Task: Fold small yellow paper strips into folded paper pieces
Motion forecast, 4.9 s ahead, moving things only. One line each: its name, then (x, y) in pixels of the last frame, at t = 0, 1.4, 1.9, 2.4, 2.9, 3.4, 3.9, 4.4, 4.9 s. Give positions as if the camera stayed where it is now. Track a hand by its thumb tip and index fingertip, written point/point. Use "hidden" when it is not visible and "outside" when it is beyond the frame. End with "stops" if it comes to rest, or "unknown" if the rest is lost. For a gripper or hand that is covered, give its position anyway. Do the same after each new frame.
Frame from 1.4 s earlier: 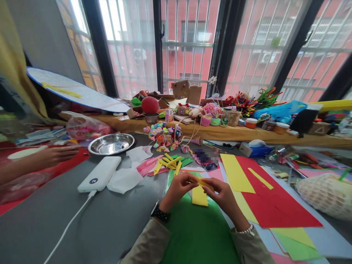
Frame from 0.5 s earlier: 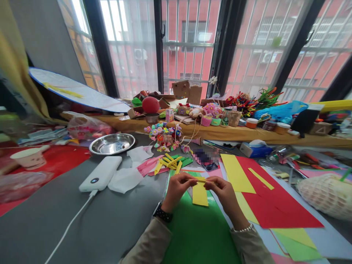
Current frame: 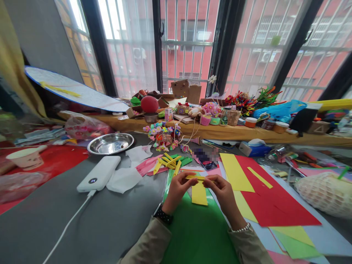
yellow paper strip: (198, 177) (202, 179) (201, 178) (202, 179) (201, 179) (202, 178) (203, 178) (198, 186) (194, 176)
left hand: (197, 180)/(196, 175) (196, 179)/(195, 177) (195, 179)/(193, 181) (196, 180)/(196, 179) (196, 179)/(196, 179) (196, 178)/(195, 179) (198, 181)/(197, 180) (197, 186)/(198, 187) (196, 178)/(191, 168)
right hand: (207, 182)/(207, 181) (210, 180)/(212, 177) (212, 180)/(213, 177) (208, 183)/(208, 176) (209, 180)/(208, 180) (214, 178)/(212, 177) (212, 178)/(210, 178) (204, 185)/(203, 187) (203, 184)/(201, 182)

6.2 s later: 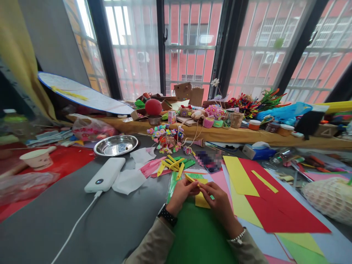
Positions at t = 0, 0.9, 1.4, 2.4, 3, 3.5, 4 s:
yellow paper strip: (194, 182) (198, 185) (201, 186) (202, 185) (202, 183) (202, 180) (203, 180)
left hand: (200, 181)/(200, 182) (202, 184)/(200, 184) (198, 179)/(196, 181) (196, 185)/(199, 186) (196, 183)/(199, 182) (193, 178)/(193, 179) (194, 179)/(193, 179)
right hand: (204, 190)/(198, 184) (207, 186)/(205, 185) (206, 187)/(205, 191) (210, 186)/(209, 185) (211, 185)/(211, 188) (212, 184)/(212, 185) (214, 183)/(212, 184)

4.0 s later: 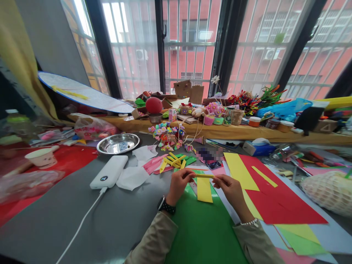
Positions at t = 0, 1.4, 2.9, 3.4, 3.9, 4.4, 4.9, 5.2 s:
small yellow paper rectangle: (204, 190) (204, 190) (200, 173) (203, 175) (203, 174) (200, 175) (197, 178) (197, 182)
left hand: (195, 175)/(195, 175) (198, 179)/(196, 182) (189, 168)/(195, 169) (195, 174)/(197, 173) (196, 173)/(197, 175) (202, 180)/(202, 186) (196, 172)/(199, 179) (199, 176)/(198, 183)
right hand: (215, 178)/(213, 180) (214, 178)/(213, 183) (213, 180)/(211, 179) (217, 178)/(214, 173) (212, 179)/(211, 177) (208, 182)/(206, 169) (208, 189)/(198, 180) (210, 183)/(203, 179)

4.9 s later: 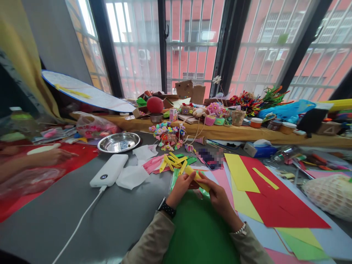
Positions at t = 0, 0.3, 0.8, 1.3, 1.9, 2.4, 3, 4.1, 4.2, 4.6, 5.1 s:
small yellow paper rectangle: (197, 178) (197, 183) (206, 199) (205, 198) (200, 184) (201, 184) (200, 182) (207, 194) (207, 195) (207, 198) (208, 199)
left hand: (196, 172)/(199, 180) (199, 177)/(198, 184) (209, 192)/(206, 199) (208, 192)/(207, 197) (201, 179)/(201, 186) (202, 179)/(201, 184) (200, 177)/(200, 181) (207, 188)/(205, 190) (206, 187)/(204, 188) stops
right hand: (208, 189)/(198, 180) (210, 183)/(203, 179) (208, 182)/(204, 184) (208, 182)/(204, 183) (205, 184)/(203, 186) (204, 187)/(203, 192) (203, 187)/(202, 191) (208, 183)/(208, 185) stops

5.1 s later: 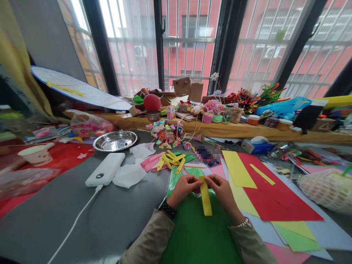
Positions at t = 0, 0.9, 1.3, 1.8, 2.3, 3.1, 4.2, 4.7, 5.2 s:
small yellow paper rectangle: (205, 196) (204, 186) (203, 184) (203, 181) (202, 178) (200, 171) (203, 182) (200, 183) (200, 181)

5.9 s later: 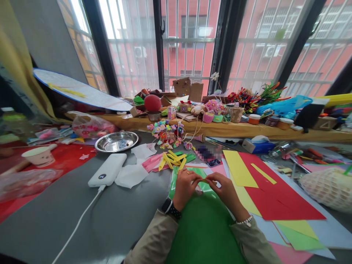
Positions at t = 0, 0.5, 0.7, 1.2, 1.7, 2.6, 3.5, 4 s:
left hand: (203, 179)/(204, 179) (199, 176)/(201, 178) (198, 176)/(199, 177) (204, 181)/(204, 182) (200, 178)/(202, 179) (199, 177)/(200, 171) (194, 174)/(196, 173) (200, 180)/(202, 181)
right hand: (208, 180)/(206, 181) (215, 176)/(213, 176) (217, 174)/(215, 171) (206, 182)/(204, 183) (212, 177)/(209, 178) (212, 178)/(209, 178) (210, 178)/(207, 179) (209, 180)/(206, 181)

